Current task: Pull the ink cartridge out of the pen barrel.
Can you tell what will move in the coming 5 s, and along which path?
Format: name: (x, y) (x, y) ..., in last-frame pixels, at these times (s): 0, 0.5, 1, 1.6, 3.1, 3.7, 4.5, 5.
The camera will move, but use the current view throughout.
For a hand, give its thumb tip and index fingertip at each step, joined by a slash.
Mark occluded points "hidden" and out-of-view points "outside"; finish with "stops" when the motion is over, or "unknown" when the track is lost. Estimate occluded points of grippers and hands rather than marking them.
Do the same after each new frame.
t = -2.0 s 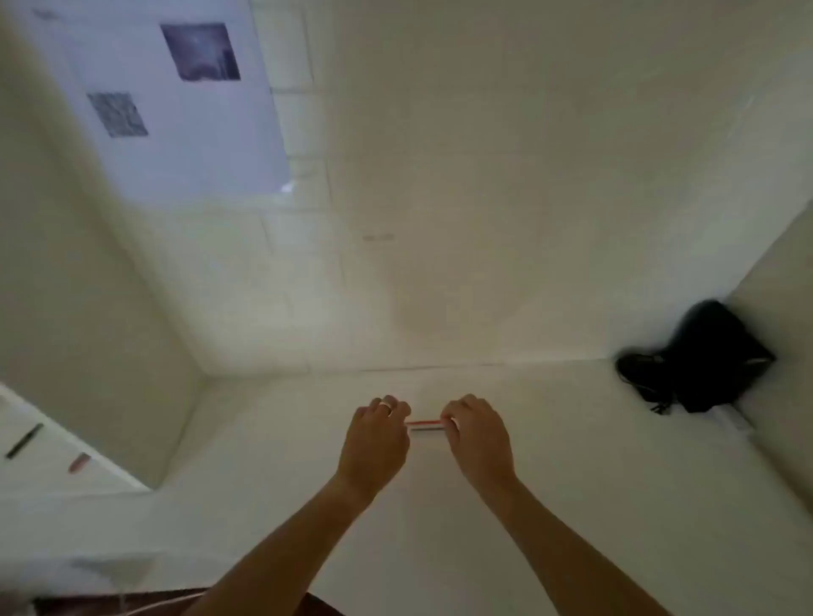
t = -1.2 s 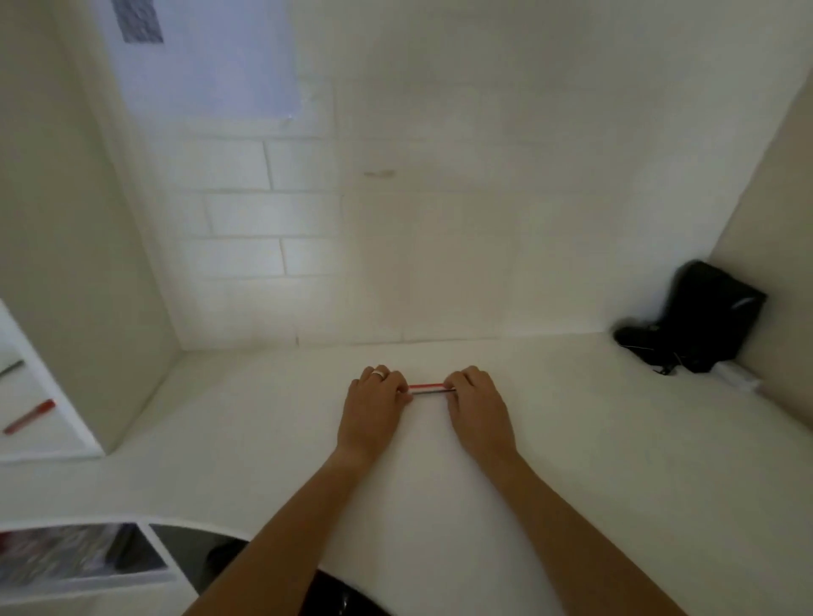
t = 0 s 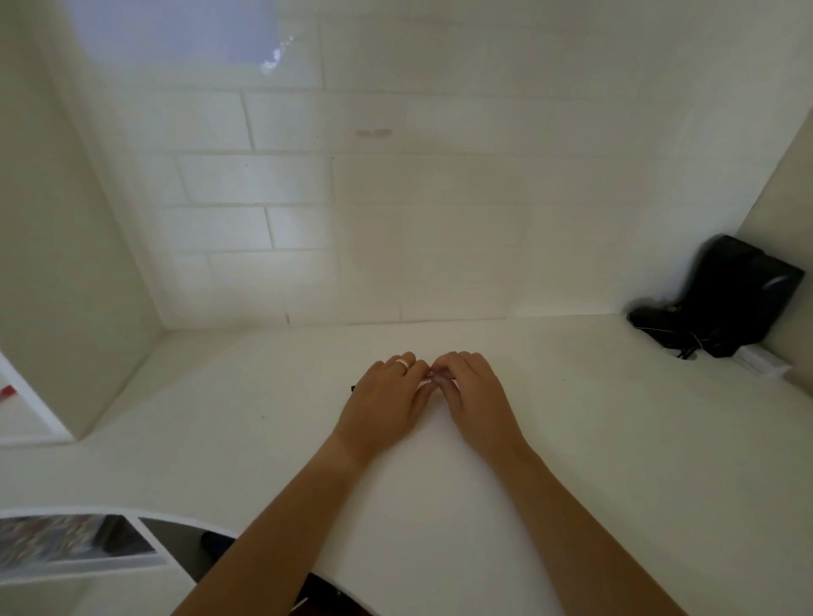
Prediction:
small black pen end plug: (353, 389) (346, 393) (338, 398) (348, 388) (441, 366) (447, 380) (447, 377) (442, 371)
left hand: (426, 377)/(423, 376) (429, 381)/(406, 397) (426, 380)/(396, 399) (415, 381)/(418, 378) (416, 363)/(433, 358) (423, 373)/(428, 382) (423, 376)/(428, 377) (395, 386)/(416, 379)
right hand: (439, 372)/(434, 374) (437, 377)/(430, 381) (465, 376)/(457, 366) (472, 378)/(465, 370) (460, 363)/(447, 375) (454, 365)/(451, 389) (455, 363)/(455, 390) (449, 371)/(448, 376)

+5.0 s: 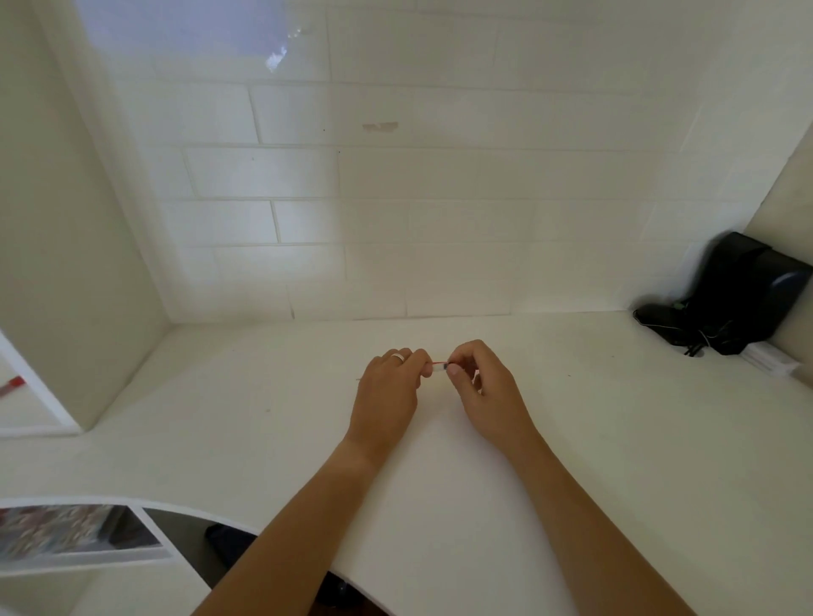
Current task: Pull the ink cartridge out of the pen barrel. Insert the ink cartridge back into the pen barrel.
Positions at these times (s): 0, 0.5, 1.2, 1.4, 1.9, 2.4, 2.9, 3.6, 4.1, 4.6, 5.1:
small black pen end plug: (447, 366) (449, 368) (449, 368) (449, 367) (454, 364) (478, 352) (480, 335) (476, 336) stops
left hand: (400, 380)/(422, 374) (399, 382)/(421, 375) (400, 382)/(423, 374) (399, 381)/(423, 373) (439, 369)/(429, 369) (404, 366)/(419, 368) (416, 371)/(420, 368) (409, 366)/(420, 370) (404, 367)/(420, 361) (405, 374)/(423, 366) (410, 371)/(425, 368)
right hand: (455, 365)/(453, 371) (458, 370)/(452, 368) (457, 363)/(454, 371) (460, 366)/(453, 372) (464, 366)/(454, 363) (484, 358)/(478, 352) (489, 339)/(483, 332) (477, 337)/(476, 325) (450, 364)/(446, 363) (456, 366)/(452, 369) (457, 368)/(454, 374)

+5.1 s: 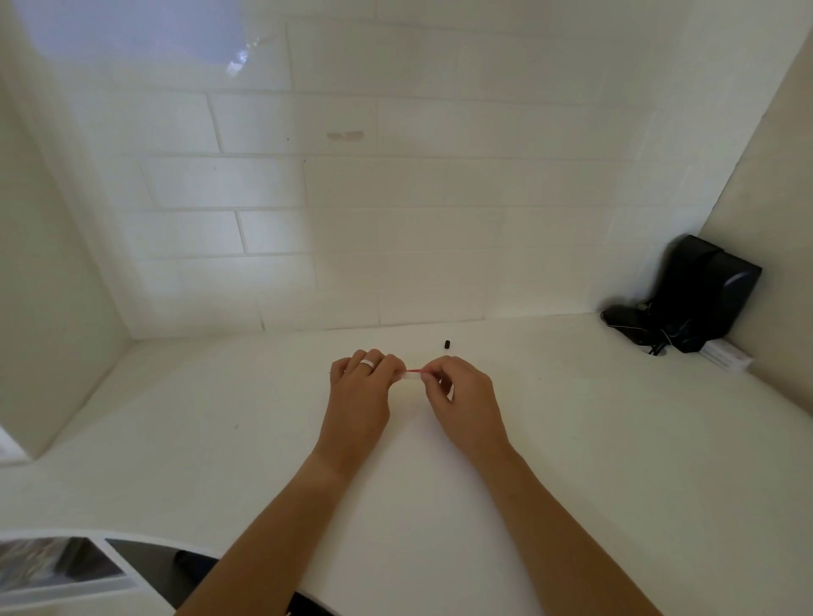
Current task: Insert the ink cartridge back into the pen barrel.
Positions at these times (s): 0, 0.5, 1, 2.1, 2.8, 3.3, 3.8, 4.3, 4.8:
clear pen barrel: (379, 371) (367, 370) (367, 372) (348, 366) (341, 374) (356, 373) stops
red ink cartridge: (413, 371) (413, 371) (413, 371) (392, 375) (398, 368) (395, 368) (393, 366) hidden hidden
black ink cartridge: hidden (403, 372) (437, 330) (384, 341) stops
left hand: (383, 380)/(397, 377) (365, 382)/(387, 372) (365, 383)/(383, 374) (358, 377)/(375, 362) (352, 383)/(371, 370) (380, 377)/(391, 371) (377, 373)/(386, 369) (378, 374)/(386, 368) (382, 373)/(393, 371)
right hand: (429, 376)/(426, 382) (428, 374)/(422, 357) (475, 344)/(467, 340) (409, 374)/(403, 372) (419, 368)/(412, 367) (408, 365)/(404, 364) (413, 364)/(403, 350) (410, 365)/(403, 367) (408, 369)/(403, 374)

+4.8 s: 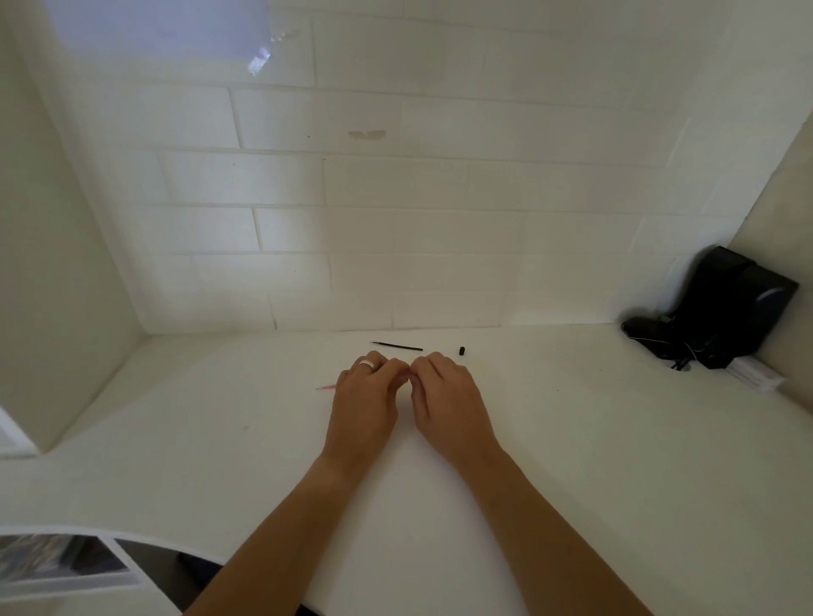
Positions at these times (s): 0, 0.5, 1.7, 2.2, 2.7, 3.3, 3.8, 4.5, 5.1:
small black pen end plug: (461, 351) hidden (420, 382) (426, 377) (420, 381) stops
left hand: (395, 378)/(406, 376) (398, 380)/(415, 374) (404, 383)/(410, 382) (400, 380)/(409, 382) (408, 380)/(416, 383) (404, 379)/(411, 381) (411, 383)/(415, 383) stops
right hand: (422, 375)/(417, 380) (466, 349)/(462, 346) (426, 385)/(420, 383) (435, 379)/(427, 377) (427, 385)/(422, 381) (426, 382)/(424, 385) (430, 374)/(430, 398) (432, 377)/(430, 404) (432, 377)/(432, 398)

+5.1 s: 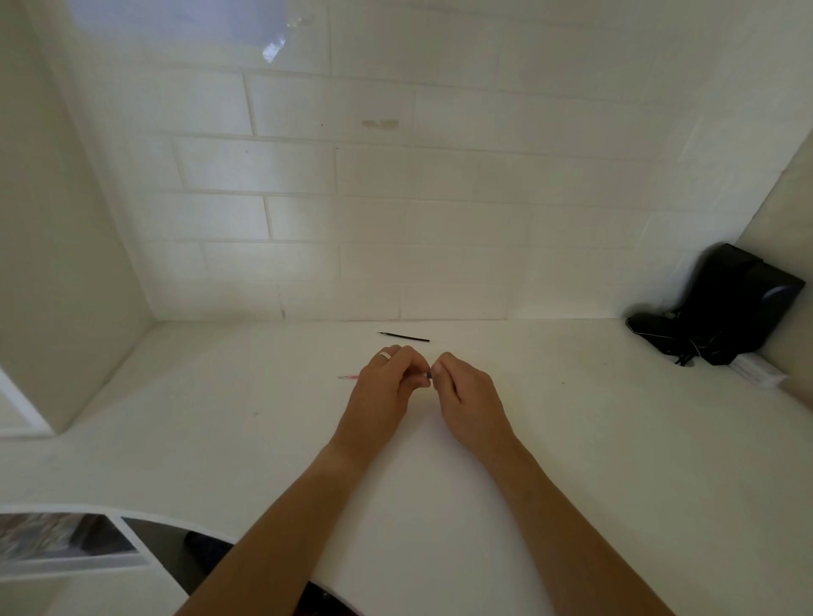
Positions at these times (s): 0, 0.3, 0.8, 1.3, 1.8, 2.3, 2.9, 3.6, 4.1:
clear pen barrel: (386, 376) (387, 373) (394, 367) (391, 350) (376, 350) (389, 356) (399, 368) (417, 376) (415, 379)
small black pen end plug: (429, 375) (431, 374) (436, 370) (401, 342) (334, 336) (347, 340) (357, 352) hidden hidden
left hand: (421, 374)/(425, 375) (419, 375)/(426, 372) (408, 373)/(420, 367) (395, 349)/(396, 346) (358, 345)/(351, 327) (373, 347)/(365, 336) (386, 355)/(375, 354) (395, 370)/(400, 371) (394, 371)/(402, 371)
right hand: (440, 367)/(440, 387) (440, 364)/(441, 387) (448, 362)/(447, 381) (473, 365)/(464, 358) (441, 377)/(442, 374) (430, 374)/(429, 371) (438, 377)/(435, 377) (462, 378)/(451, 370) (458, 381)/(449, 375)

